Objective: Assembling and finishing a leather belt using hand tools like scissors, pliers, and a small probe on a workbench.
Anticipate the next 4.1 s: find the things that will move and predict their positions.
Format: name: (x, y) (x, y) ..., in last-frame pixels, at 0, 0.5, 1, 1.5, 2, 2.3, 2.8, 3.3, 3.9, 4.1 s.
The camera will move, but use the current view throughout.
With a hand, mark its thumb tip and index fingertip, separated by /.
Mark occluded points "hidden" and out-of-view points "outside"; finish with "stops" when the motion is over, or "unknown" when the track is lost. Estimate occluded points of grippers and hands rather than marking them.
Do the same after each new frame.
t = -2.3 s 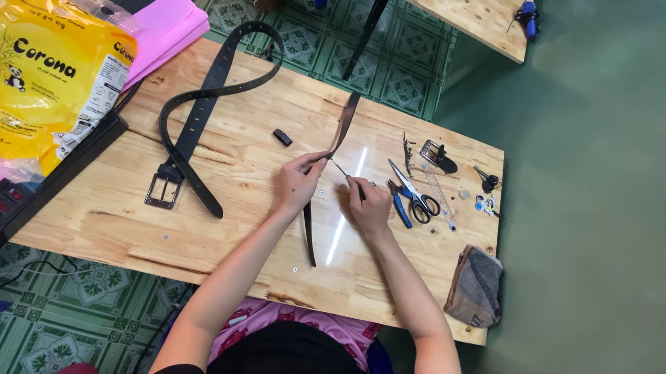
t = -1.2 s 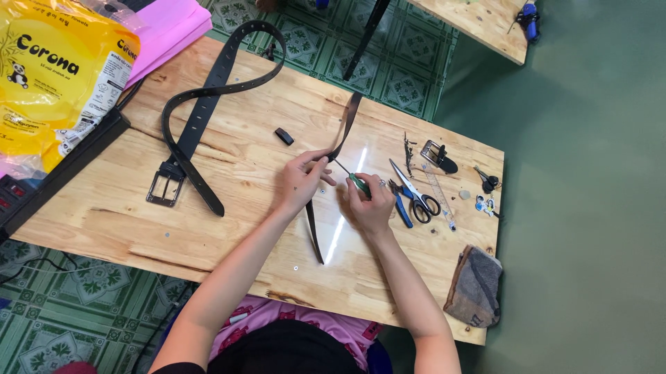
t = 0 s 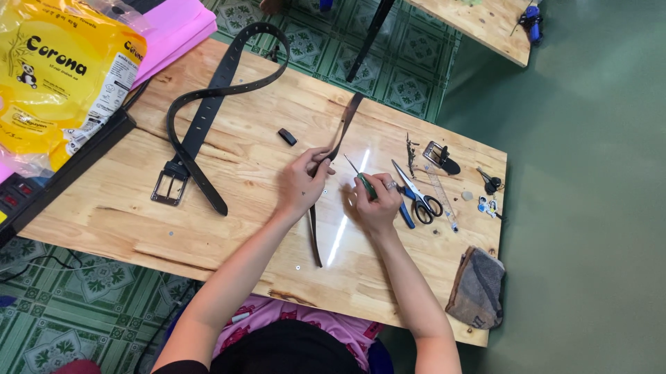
dark leather strap without buckle: (330, 156) (329, 155) (331, 158) (325, 158) (325, 161) (320, 162) (323, 162) (325, 149) (321, 148) (317, 152)
left hand: (327, 162)/(331, 149) (323, 161)/(328, 151) (330, 166)/(333, 153) (327, 163)/(326, 154) (332, 169)/(326, 152) (323, 168)/(311, 141) (336, 172)/(327, 145) (331, 156)/(328, 164) (327, 149)/(327, 163) (325, 155)/(324, 166)

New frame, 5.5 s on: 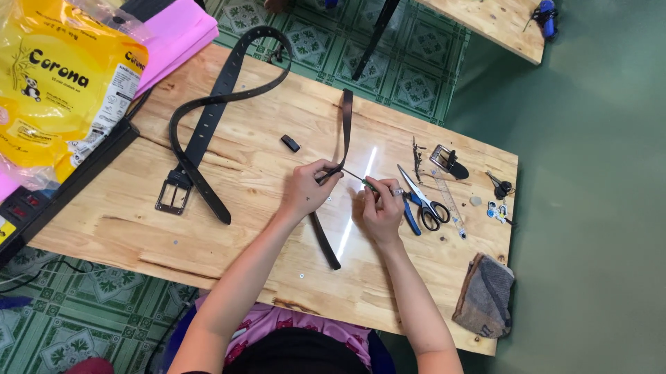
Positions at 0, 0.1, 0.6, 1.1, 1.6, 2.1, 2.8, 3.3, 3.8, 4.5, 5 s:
right hand: (368, 185)/(367, 179) (368, 186)/(367, 178) (362, 190)/(360, 183) (354, 192)/(361, 180) (361, 191)/(360, 192) (363, 189)/(363, 187) (363, 188)/(364, 182) (358, 192)/(363, 182) (362, 191)/(360, 194) (363, 190)/(362, 190) (362, 191)/(364, 199)

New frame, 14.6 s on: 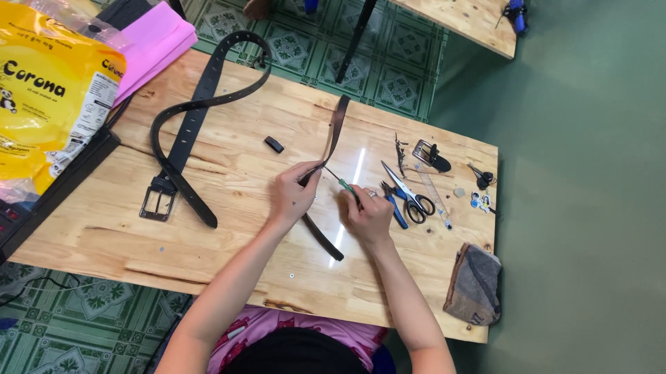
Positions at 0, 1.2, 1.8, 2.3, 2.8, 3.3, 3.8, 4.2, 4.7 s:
dark leather strap without buckle: (323, 164) (319, 161) (319, 163) (304, 153) (321, 160) (335, 172) (318, 165) (315, 161) (304, 166)
left hand: (318, 171)/(323, 163) (314, 165)/(318, 155) (316, 165)/(323, 159) (298, 159)/(302, 146) (317, 169)/(314, 144) (329, 180)/(334, 164) (315, 170)/(314, 157) stops
right hand: (345, 191)/(350, 189) (348, 185)/(336, 201) (352, 191)/(332, 188) (352, 192)/(349, 183) (345, 191)/(349, 183) (347, 193)/(345, 188) (339, 196)/(337, 190) (337, 198)/(337, 196) (338, 200)/(336, 196)

